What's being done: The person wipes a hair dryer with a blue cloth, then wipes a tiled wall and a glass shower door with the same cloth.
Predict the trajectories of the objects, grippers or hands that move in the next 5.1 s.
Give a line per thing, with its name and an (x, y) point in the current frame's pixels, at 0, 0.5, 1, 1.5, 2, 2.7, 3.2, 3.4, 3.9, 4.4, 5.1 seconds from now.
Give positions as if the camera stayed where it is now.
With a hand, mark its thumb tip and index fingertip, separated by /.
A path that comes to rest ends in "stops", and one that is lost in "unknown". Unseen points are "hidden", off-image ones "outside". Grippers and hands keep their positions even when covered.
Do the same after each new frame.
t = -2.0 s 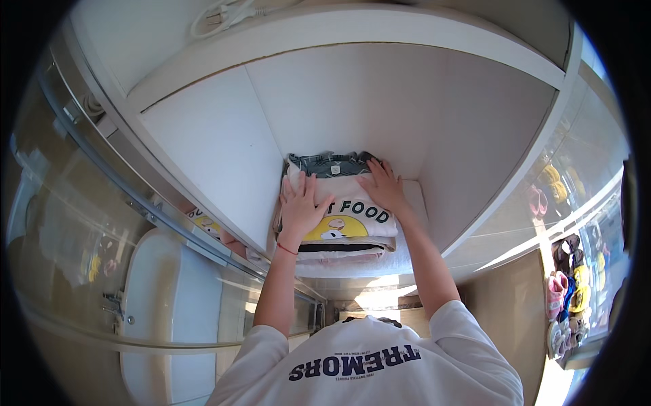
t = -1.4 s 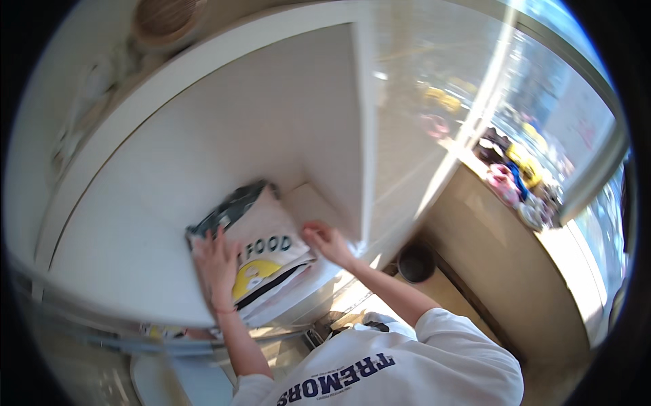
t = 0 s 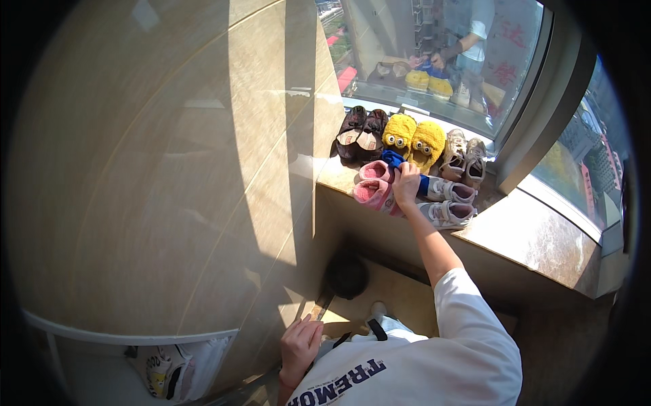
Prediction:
blue cloth: (403, 168) (400, 217) (380, 289) (360, 300) (254, 350) outside outside outside outside (148, 401) outside
white and rose-gold hair dryer: hidden hidden hidden hidden hidden hidden (38, 304) hidden (180, 396) (234, 379) (222, 368)
left hand: (320, 327)/(319, 325) (355, 287)/(350, 268) (355, 292)/(360, 290) (345, 274)/(353, 269) (305, 287)/(303, 281) unknown
right hand: (395, 168)/(401, 166) (375, 228)/(379, 225) (388, 258)/(379, 264) (367, 273)/(361, 280) (325, 309)/(312, 303) (294, 343)/(292, 338) (240, 339)/(235, 344) (224, 344)/(224, 347) (223, 385)/(202, 374) (213, 355)/(209, 349) (217, 368)/(207, 342)

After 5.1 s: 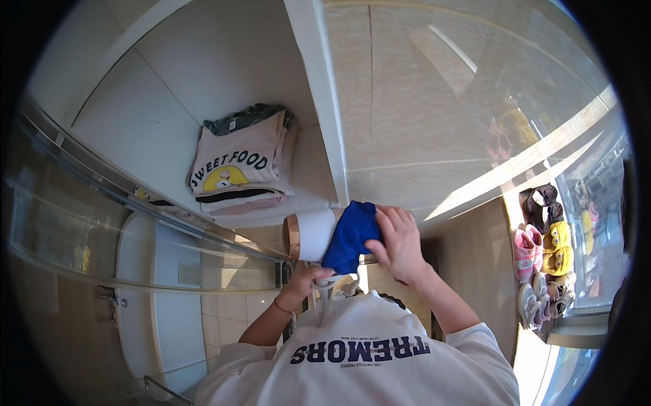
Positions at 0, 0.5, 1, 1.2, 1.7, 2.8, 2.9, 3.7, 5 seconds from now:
blue cloth: (352, 236) (345, 244) (341, 249) (369, 271) (364, 235) (384, 251) (381, 252) (388, 240) (402, 230)
white and rose-gold hair dryer: (318, 236) (309, 240) (323, 295) (332, 283) (332, 230) (333, 231) (330, 229) (345, 234) (352, 214)
left hand: (326, 272)/(331, 246) (326, 270)/(323, 240) (339, 278)/(344, 251) (338, 284)/(348, 259) (335, 270)/(346, 252) (329, 260)/(338, 245) (328, 255)/(340, 245) (322, 242)/(346, 259) (358, 241)/(332, 212)
right hand: (362, 243)/(376, 211) (360, 235)/(357, 208) (332, 269)/(332, 228) (382, 251)/(349, 236) (357, 263)/(382, 219) (405, 249)/(398, 232) (402, 251)/(399, 233) (384, 251)/(391, 239) (382, 253)/(384, 234)

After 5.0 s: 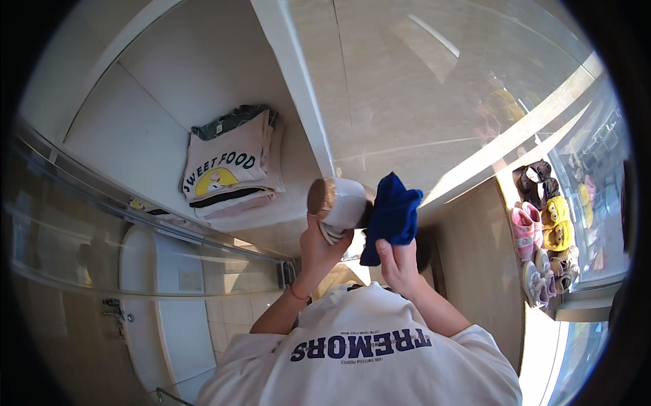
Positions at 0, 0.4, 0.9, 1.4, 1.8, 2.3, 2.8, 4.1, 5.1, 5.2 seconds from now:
blue cloth: (394, 214) (390, 196) (405, 205) (405, 214) (381, 226) (397, 220) (401, 225) (389, 246) (369, 239) (367, 242)
white and rose-gold hair dryer: (343, 204) (368, 229) (379, 248) (327, 232) (333, 225) (330, 226) (332, 225) (334, 221) stops
left hand: (351, 231)/(324, 204) (363, 249)/(345, 210) (371, 285)/(377, 241) (331, 242)/(360, 229) (325, 243)/(341, 230) (328, 248)/(340, 233) (338, 252)/(355, 234) (336, 246)/(349, 231) stops
right hand: (375, 239)/(375, 219) (399, 198)/(387, 202) (395, 200)/(379, 208) (430, 192)/(393, 189) (373, 241)/(374, 229) (417, 215)/(429, 210) (400, 215)/(387, 215) (391, 231)/(383, 248) (370, 246)/(384, 256) (368, 247)/(381, 256)

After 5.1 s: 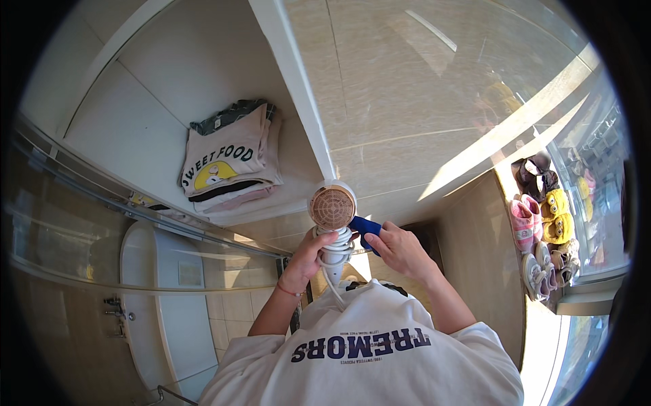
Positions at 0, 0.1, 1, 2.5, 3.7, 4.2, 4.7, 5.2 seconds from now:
blue cloth: (367, 230) (365, 233) (378, 247) (359, 235) (343, 199) (338, 196) (368, 204) (334, 224)
white and rose-gold hair dryer: (333, 210) (333, 210) (311, 203) (311, 198) (348, 223) (333, 242) (339, 214) (359, 243)
left hand: (333, 233)/(344, 222) (333, 234)/(344, 222) (315, 228)/(329, 219) (320, 227)/(320, 212) (349, 255)/(347, 235) (349, 260)/(350, 244) (335, 249)/(346, 242) (357, 271)/(347, 252)
right hand: (369, 237)/(382, 247) (366, 238)/(380, 248) (395, 239)/(392, 233) (372, 226)/(363, 232) (355, 196)/(355, 210) (339, 231)/(330, 220) (363, 226)/(363, 198) (347, 222)/(339, 223)

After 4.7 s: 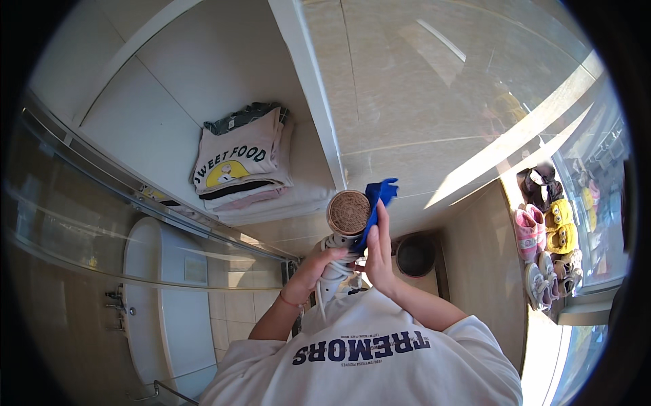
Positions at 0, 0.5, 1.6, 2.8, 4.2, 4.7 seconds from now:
blue cloth: (376, 206) (342, 225) (370, 190) (376, 222) (385, 209) (361, 208)
white and rose-gold hair dryer: (348, 216) (366, 245) (329, 207) (330, 212) (351, 229) (344, 250)
left hand: (343, 250)/(354, 244) (363, 272)/(354, 254) (313, 235)/(345, 234) (328, 234)/(335, 226) (326, 243)/(345, 244) (326, 237)/(360, 257)
right hand: (370, 227)/(372, 201) (356, 223)/(347, 224) (356, 233)/(355, 209) (383, 219)/(382, 204) (367, 227)/(356, 215) (357, 205)/(346, 204)

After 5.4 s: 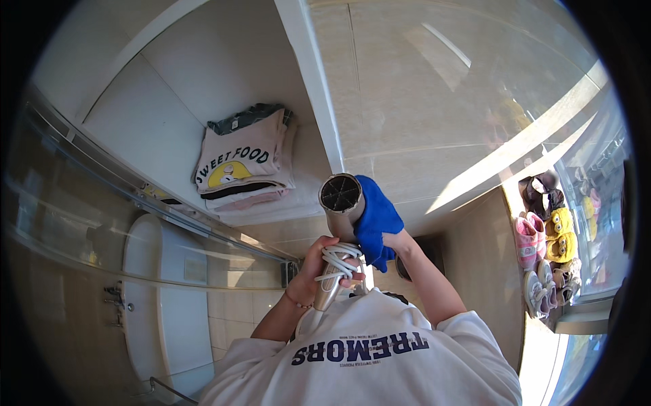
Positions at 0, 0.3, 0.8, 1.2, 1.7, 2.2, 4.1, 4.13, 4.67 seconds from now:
blue cloth: (377, 220) (374, 236) (411, 218) (373, 241) (404, 236) (413, 232) (370, 243) (368, 241) (383, 222)
white and rose-gold hair dryer: (343, 209) (351, 209) (352, 204) (366, 205) (393, 200) (404, 190) (339, 214) (334, 211) (357, 241)
left hand: (330, 236)/(352, 251) (338, 233)/(353, 235) (366, 238)/(340, 217) (365, 244)/(349, 218) (366, 251)/(356, 224) (355, 249)/(341, 244) (373, 250)/(363, 229) (373, 251)/(361, 230) (372, 277)/(367, 247)
right hand: (354, 233)/(355, 203) (347, 234)/(361, 198) (420, 197)/(400, 186) (353, 242)/(352, 222) (389, 217)/(373, 209) (397, 213)/(387, 225) (343, 244)/(355, 195) (344, 242)/(353, 196) (374, 228)/(363, 208)

